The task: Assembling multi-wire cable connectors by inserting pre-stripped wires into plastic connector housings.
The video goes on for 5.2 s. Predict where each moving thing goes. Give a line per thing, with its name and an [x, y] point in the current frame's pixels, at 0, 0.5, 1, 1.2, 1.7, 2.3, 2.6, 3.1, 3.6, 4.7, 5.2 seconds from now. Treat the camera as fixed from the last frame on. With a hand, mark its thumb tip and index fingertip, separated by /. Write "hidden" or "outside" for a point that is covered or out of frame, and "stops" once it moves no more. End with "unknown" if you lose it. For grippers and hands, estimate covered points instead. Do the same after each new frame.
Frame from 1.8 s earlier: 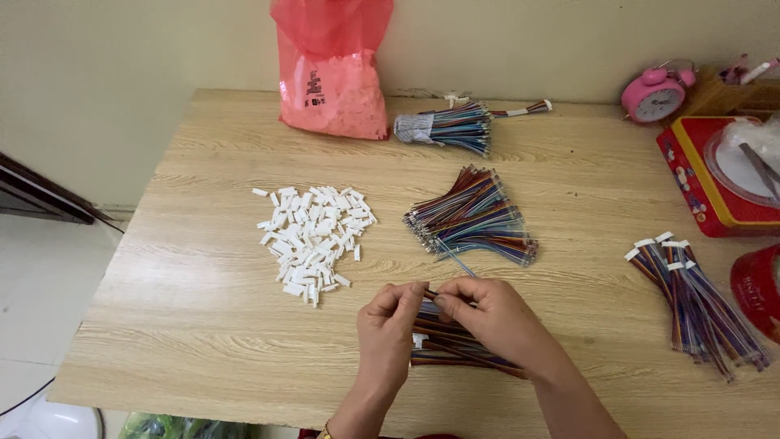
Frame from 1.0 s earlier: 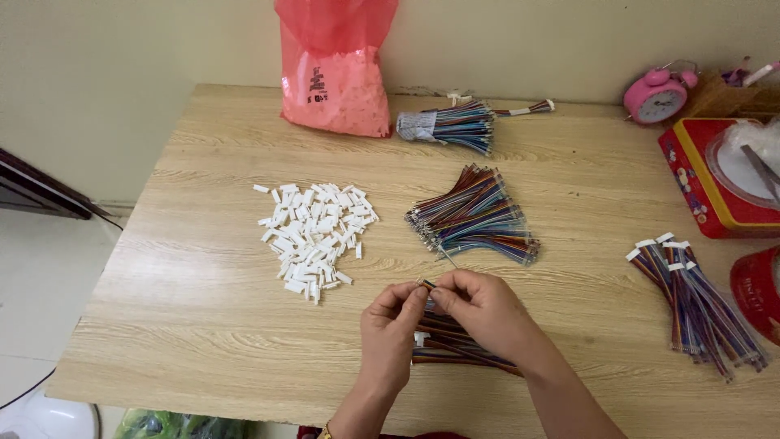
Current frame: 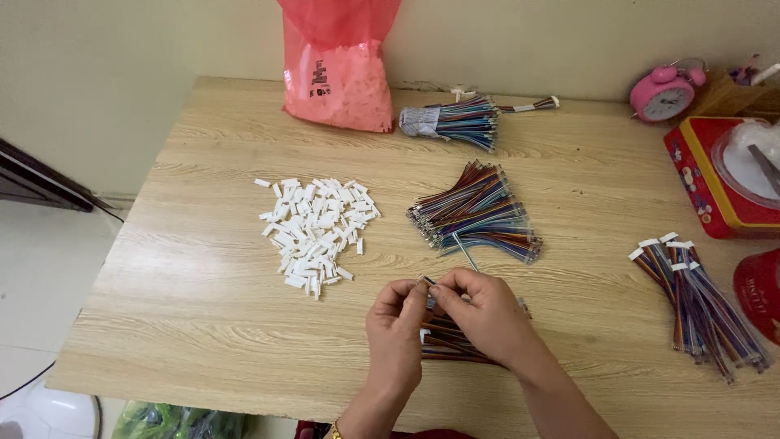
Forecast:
multicolored wire strip: [430, 283] [429, 284] [432, 284] [430, 285] [428, 287] [427, 283] [432, 283] [437, 279] [431, 279] [435, 284] [479, 297]
multicolored wire strip with blue edge: [468, 256] [469, 256] [472, 253] [474, 253] [433, 269] [441, 256] [449, 255] [454, 252] [453, 248] [455, 253] [455, 257]
white connector housing: hidden hidden hidden hidden hidden hidden hidden hidden [407, 267] [410, 290] [413, 283]
left hand: [419, 288]/[424, 290] [420, 288]/[424, 292] [417, 287]/[427, 281] [406, 284]/[424, 299] [415, 285]/[427, 289] [413, 291]/[419, 267] [390, 270]/[391, 256] [363, 240]/[357, 240] [408, 273]/[410, 265] [401, 283]/[410, 273] [402, 280]/[411, 265]

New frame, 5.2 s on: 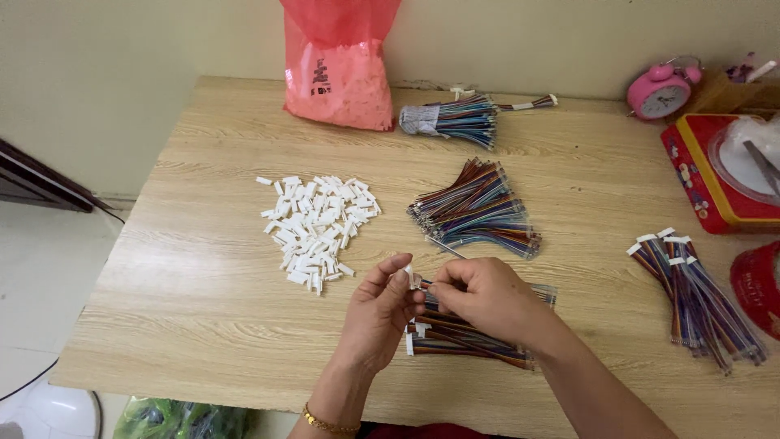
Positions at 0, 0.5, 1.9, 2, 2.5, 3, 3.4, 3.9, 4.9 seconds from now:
multicolored wire strip: [475, 289] [478, 290] [483, 290] [484, 290] [486, 292] stops
left hand: [400, 273]/[408, 259] [402, 274]/[411, 260] [404, 281]/[410, 264] [405, 281]/[411, 264] [414, 282]/[419, 266] [412, 284]/[417, 266] [419, 288]/[422, 269] [414, 287]/[417, 268] [409, 279]/[419, 265]

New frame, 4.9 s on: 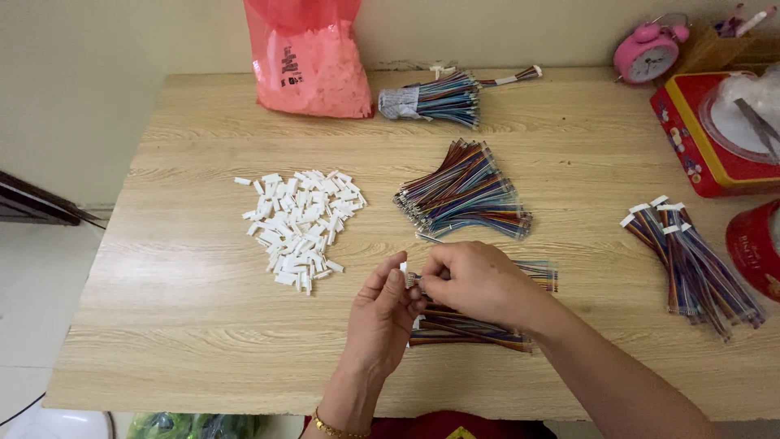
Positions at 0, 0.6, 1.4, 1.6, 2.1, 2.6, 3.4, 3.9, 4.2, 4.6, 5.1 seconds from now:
multicolored wire strip: [478, 278] [478, 276] [491, 274] [492, 277] [490, 277] [486, 283] [484, 286] [417, 269] [424, 276] [450, 284] hidden
multicolored wire strip with blue edge: [435, 240] [428, 241] [437, 247] [433, 249] [443, 243] [436, 251] [434, 251] [414, 262] [418, 248] [407, 253] [397, 261]
white connector housing: [405, 271] [404, 269] [413, 271] [413, 270] [414, 270] [414, 273] [411, 273] [356, 263] [363, 273] hidden hidden
left hand: [394, 271]/[404, 256] [399, 274]/[405, 255] [412, 278]/[415, 264] [411, 279]/[415, 263] [410, 273]/[415, 259] [411, 279]/[415, 264] [406, 278]/[412, 265] [347, 265]/[352, 250] [354, 269]/[355, 256] [427, 274]/[419, 267] [445, 275]/[447, 279]
right hand: [426, 284]/[433, 285] [423, 285]/[430, 287] [428, 286]/[440, 287] [427, 286]/[440, 292] [429, 290]/[440, 289] [425, 292]/[437, 297] [421, 287]/[430, 294] [462, 266]/[463, 265] [470, 262]/[470, 272] [464, 267]/[462, 276] [459, 277]/[459, 284]

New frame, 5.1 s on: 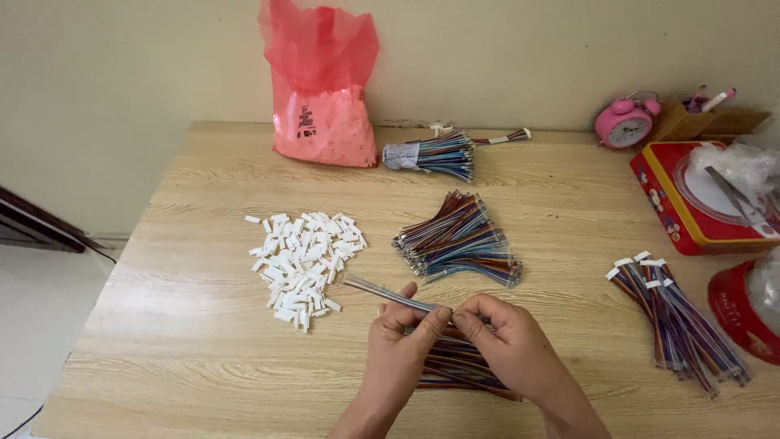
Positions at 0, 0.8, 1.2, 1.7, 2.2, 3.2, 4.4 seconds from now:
multicolored wire strip with blue edge: [400, 299] [456, 322] [438, 317] [435, 326] [439, 326] [435, 322] [434, 329]
left hand: [445, 315]/[447, 319] [405, 303]/[411, 311] [421, 312]/[428, 317] [419, 313]/[426, 316] [424, 316]/[430, 317] [400, 310]/[403, 298] [415, 334]/[422, 337]
right hand: [459, 317]/[458, 325] [477, 306]/[473, 288] [437, 317]/[437, 322] [443, 323]/[447, 330] [441, 323]/[447, 327] [441, 326]/[444, 332] [441, 326]/[444, 333]

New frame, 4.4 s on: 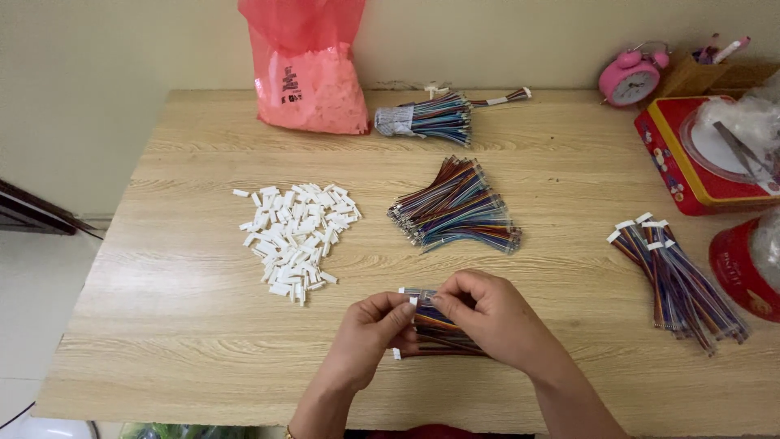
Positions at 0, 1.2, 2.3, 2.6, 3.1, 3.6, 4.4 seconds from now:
multicolored wire strip with blue edge: [430, 302] [428, 307] [429, 308] [428, 308] [429, 308] [429, 310] [492, 322]

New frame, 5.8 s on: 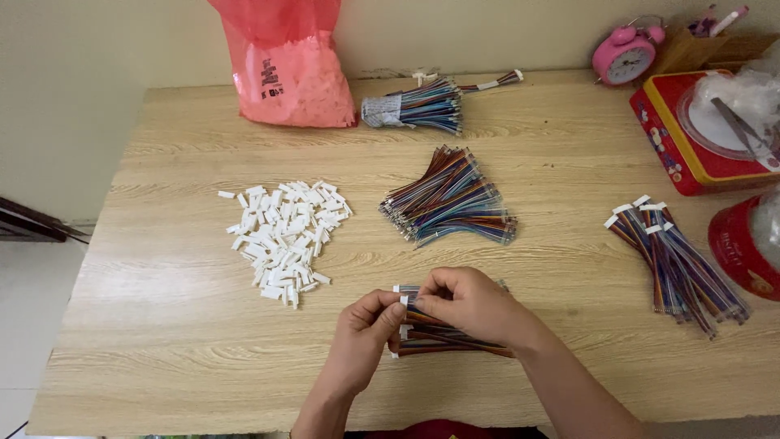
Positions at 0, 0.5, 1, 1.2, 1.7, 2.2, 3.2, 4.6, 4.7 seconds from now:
white connector housing: [403, 302] [400, 294] [387, 300] [391, 293] hidden hidden hidden hidden hidden
bunch of cables with white connectors: [448, 333] [448, 333] [448, 333] [448, 333] [456, 301] [442, 307] [610, 250] stops
left hand: [401, 307]/[410, 305] [399, 301]/[407, 301] [388, 314]/[382, 299] [393, 307]/[385, 294] [443, 356]/[418, 269] [394, 327]/[366, 265] [409, 340]/[396, 285] [437, 285]/[455, 295] [432, 285]/[445, 298]
right hand: [418, 304]/[425, 307] [442, 262]/[445, 265] [472, 190]/[491, 185] [473, 196]/[488, 188] [475, 198]/[497, 176] [441, 349]/[430, 293] [475, 196]/[498, 176] [471, 316]/[475, 295] [479, 298]/[484, 271]

